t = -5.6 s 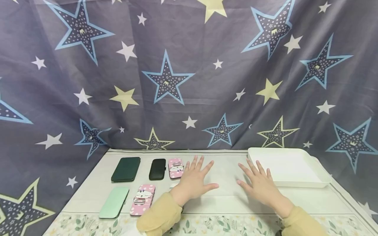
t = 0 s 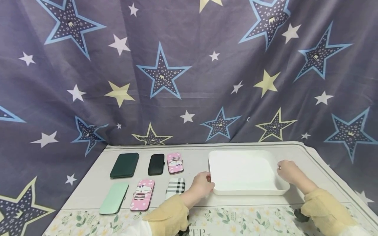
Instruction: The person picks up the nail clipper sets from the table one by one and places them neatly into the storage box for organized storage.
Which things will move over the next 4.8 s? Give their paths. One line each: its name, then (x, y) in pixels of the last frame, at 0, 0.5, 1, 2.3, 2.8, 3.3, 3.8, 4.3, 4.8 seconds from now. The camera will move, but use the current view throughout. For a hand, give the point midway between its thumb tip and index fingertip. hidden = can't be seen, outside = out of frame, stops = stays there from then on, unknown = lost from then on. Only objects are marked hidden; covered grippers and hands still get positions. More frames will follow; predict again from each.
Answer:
white plastic storage tray: (247, 173) (237, 176) (231, 179) (228, 181) (228, 182) (227, 183) (225, 185) stops
left hand: (208, 179) (198, 183) (192, 185) (189, 188) (189, 189) (183, 184) (172, 175) (172, 182) (173, 183)
right hand: (273, 170) (264, 170) (258, 173) (251, 169) (247, 163) stops

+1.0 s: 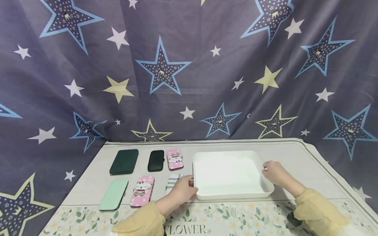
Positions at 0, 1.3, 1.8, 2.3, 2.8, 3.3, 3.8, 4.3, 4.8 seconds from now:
white plastic storage tray: (232, 176) (228, 178) (229, 179) (228, 179) (225, 182) stops
white plaid nail clipper case: (172, 183) (172, 183) (172, 183) (172, 183) (172, 183) (172, 183) (175, 192) (178, 191) (176, 188)
left hand: (192, 182) (189, 185) (189, 186) (184, 181) (172, 172) (172, 179) (173, 180) (171, 174) (168, 179)
right hand: (258, 169) (251, 166) (247, 160) (248, 160) (247, 161) stops

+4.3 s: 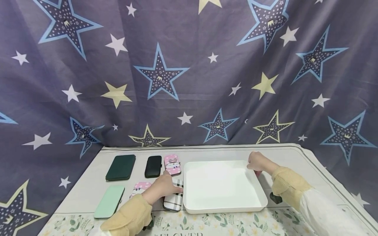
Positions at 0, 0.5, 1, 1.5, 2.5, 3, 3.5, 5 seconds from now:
white plaid nail clipper case: (174, 197) (171, 195) (166, 182) (182, 169) (226, 164) (235, 177) (240, 183) (243, 183)
left hand: (169, 180) (165, 185) (161, 173) (178, 158) (219, 160) (227, 172) (233, 178) (227, 174)

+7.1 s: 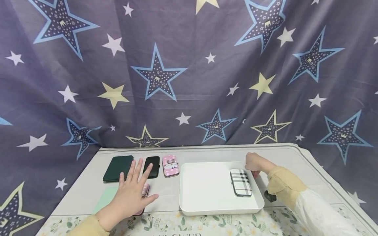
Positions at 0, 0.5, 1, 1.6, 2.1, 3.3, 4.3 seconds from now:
large pink cartoon nail clipper case: (144, 193) (144, 193) (141, 197) (138, 199) (136, 199) (150, 177) (187, 157)
left hand: (152, 177) (143, 185) (142, 189) (141, 190) (139, 188) (151, 166) (185, 149)

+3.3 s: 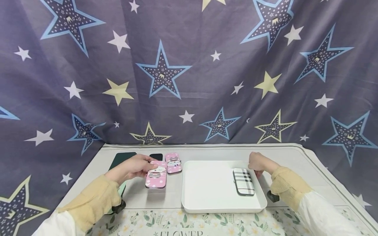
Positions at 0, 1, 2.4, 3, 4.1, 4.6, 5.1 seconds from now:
large pink cartoon nail clipper case: (157, 174) (194, 155) (227, 178) (227, 180) stops
left hand: (154, 163) (188, 147) (219, 170) (219, 171) (218, 170) (215, 166) (224, 159)

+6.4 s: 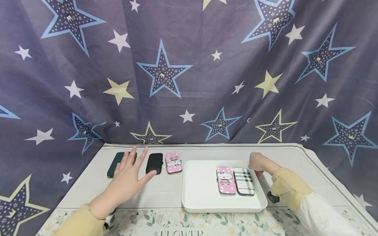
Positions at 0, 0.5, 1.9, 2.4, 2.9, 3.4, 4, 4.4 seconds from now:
left hand: (148, 158) (128, 157) unknown

